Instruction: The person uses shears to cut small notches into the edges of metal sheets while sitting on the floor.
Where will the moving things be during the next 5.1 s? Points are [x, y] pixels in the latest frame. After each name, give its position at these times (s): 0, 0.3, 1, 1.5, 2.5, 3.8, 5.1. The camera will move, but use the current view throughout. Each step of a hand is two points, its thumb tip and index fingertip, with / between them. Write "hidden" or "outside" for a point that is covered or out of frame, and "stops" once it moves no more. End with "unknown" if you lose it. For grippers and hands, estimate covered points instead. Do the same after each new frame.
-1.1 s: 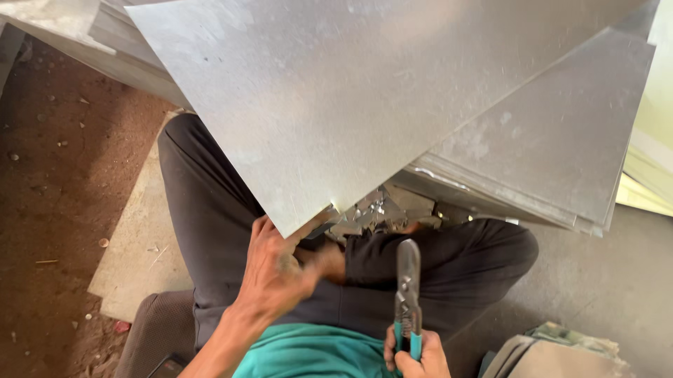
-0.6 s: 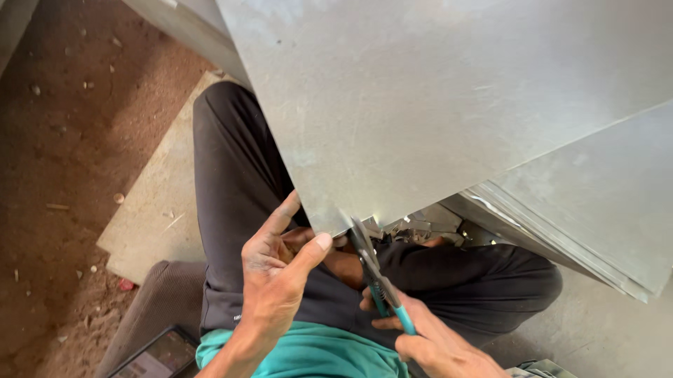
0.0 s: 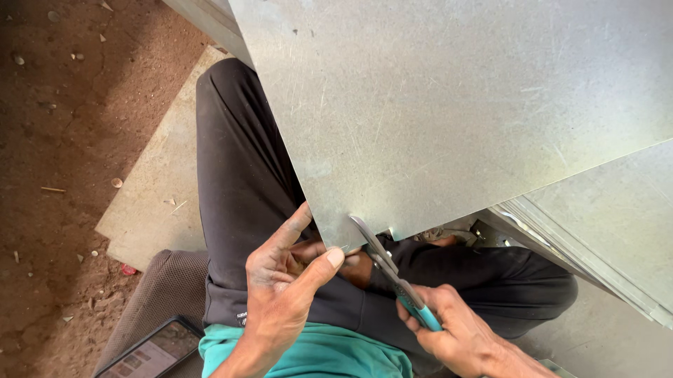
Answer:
teal-handled metal shears: [391, 273] [407, 281] [402, 296] [418, 314] [479, 355] [506, 372] [418, 327]
notched metal sheet: [431, 89] [449, 100] [430, 94] [436, 98] [499, 159] [495, 165] [539, 191]
left hand: [335, 253]/[319, 198] [346, 239]/[332, 189] [387, 241]/[370, 197] [392, 251]/[399, 220] [490, 289]/[479, 290] [513, 305]/[503, 298] [397, 266]/[363, 240]
right hand: [423, 335]/[417, 325] [438, 349]/[410, 315] [415, 354]/[404, 309] [430, 367]/[415, 356] outside/[443, 363] outside outside/[413, 368]

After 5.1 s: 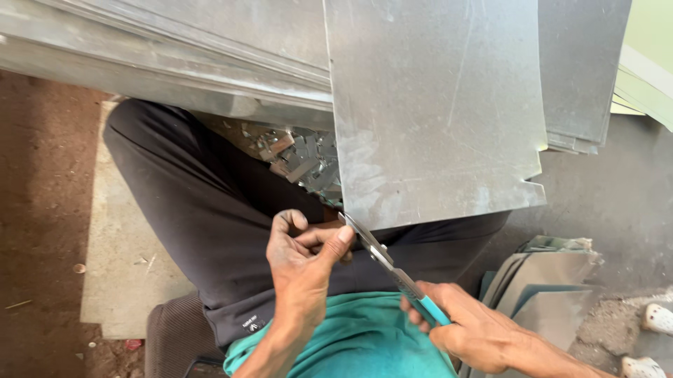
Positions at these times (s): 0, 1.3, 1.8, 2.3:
teal-handled metal shears: [397, 273] [422, 304] stops
notched metal sheet: [436, 105] [451, 135] [538, 363] [571, 335]
left hand: [345, 231]/[308, 221] [391, 144]/[394, 158] [505, 366]/[492, 342] [356, 212]/[357, 190]
right hand: [431, 334]/[411, 309] [566, 329]/[551, 320] outside [525, 341]/[536, 348]

